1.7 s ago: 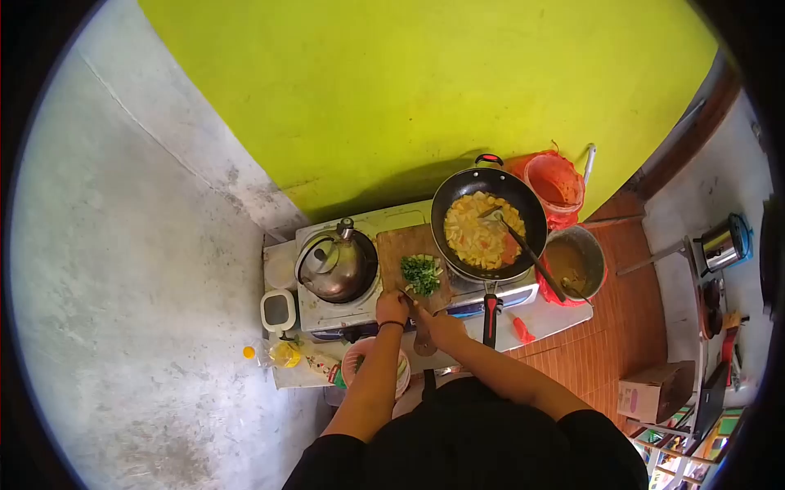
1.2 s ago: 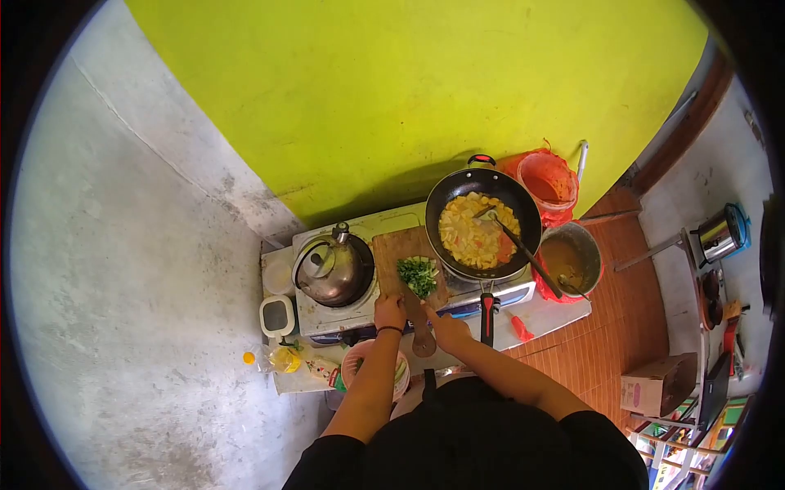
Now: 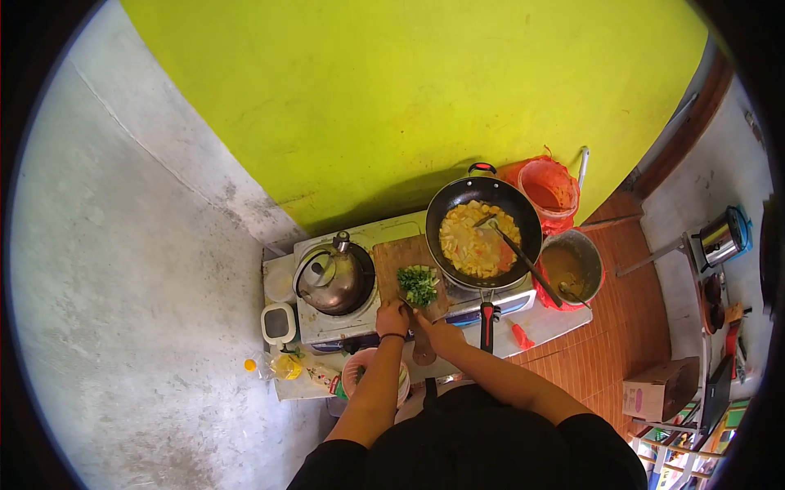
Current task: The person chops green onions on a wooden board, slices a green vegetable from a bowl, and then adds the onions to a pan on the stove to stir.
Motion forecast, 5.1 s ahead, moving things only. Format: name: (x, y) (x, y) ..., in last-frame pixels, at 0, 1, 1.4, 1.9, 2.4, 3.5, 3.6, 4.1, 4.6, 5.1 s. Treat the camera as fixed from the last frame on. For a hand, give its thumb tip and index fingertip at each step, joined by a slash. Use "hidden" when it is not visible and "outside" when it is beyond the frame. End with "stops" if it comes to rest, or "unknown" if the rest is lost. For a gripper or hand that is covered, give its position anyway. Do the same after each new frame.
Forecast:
right hand: (434, 338)/(418, 310) (436, 341)/(425, 312) (434, 337)/(419, 307) (435, 340)/(431, 323) (436, 337)/(419, 310) (435, 339)/(422, 314) (434, 337)/(420, 313) (438, 336)/(427, 310) (432, 340)/(418, 313) (436, 340)/(424, 313)

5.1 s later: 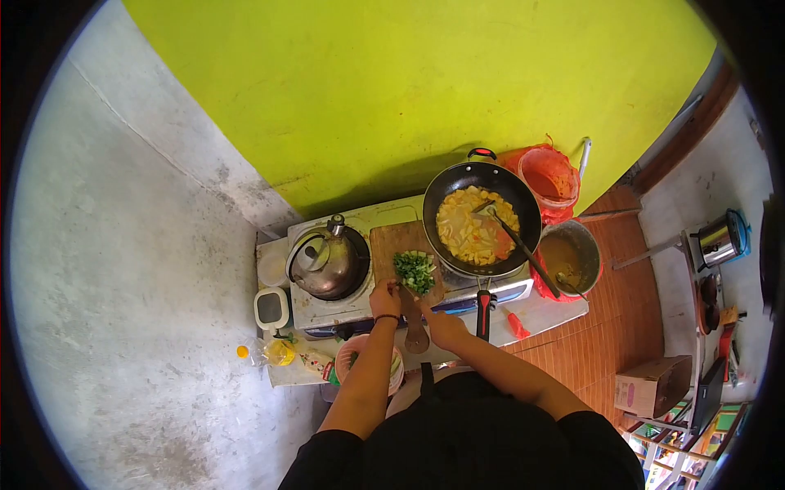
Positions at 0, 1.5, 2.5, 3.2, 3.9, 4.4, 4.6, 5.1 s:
kitchen knife: (415, 299) (389, 362) (388, 358) (398, 336) (414, 298) (419, 300) (419, 299) (411, 291)
leafy green onion stalks: (353, 359) (353, 359) (352, 364) (369, 332) (377, 302) stops
left hand: (395, 287)/(393, 282) (388, 366)/(390, 360) (369, 357)/(364, 350) (376, 325)/(372, 320) (385, 294)/(381, 289) (395, 289)/(393, 285) stops
right hand: (431, 328)/(420, 300) (414, 377)/(394, 358) (414, 377)/(394, 355) (422, 363)/(408, 333) (430, 324)/(419, 301) (433, 324)/(423, 302) (434, 325)/(423, 303) (428, 320)/(413, 291)

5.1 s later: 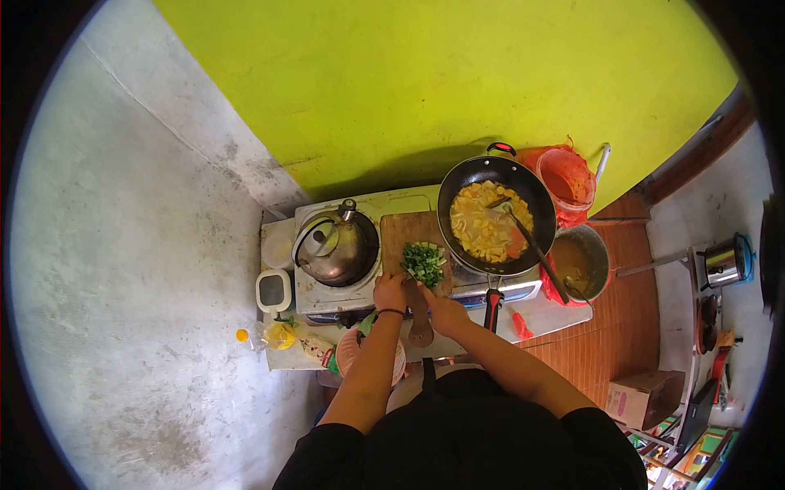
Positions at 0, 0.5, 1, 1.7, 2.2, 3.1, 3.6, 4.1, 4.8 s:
right hand: (435, 314)/(422, 284) (437, 318)/(431, 294) (432, 321)/(424, 295) (440, 317)/(430, 288) (438, 321)/(431, 298) (434, 319)/(427, 293) (431, 319)/(423, 288) (432, 317)/(421, 285) (434, 323)/(424, 292)

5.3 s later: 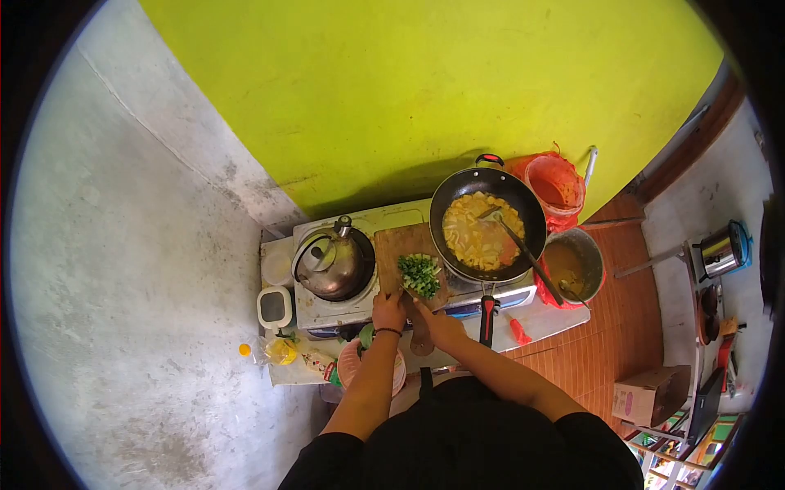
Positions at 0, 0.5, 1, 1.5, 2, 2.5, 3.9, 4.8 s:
leafy green onion stalks: (385, 310) (387, 309) (386, 309) (386, 309) (385, 311) (386, 309) (400, 295) (405, 296)

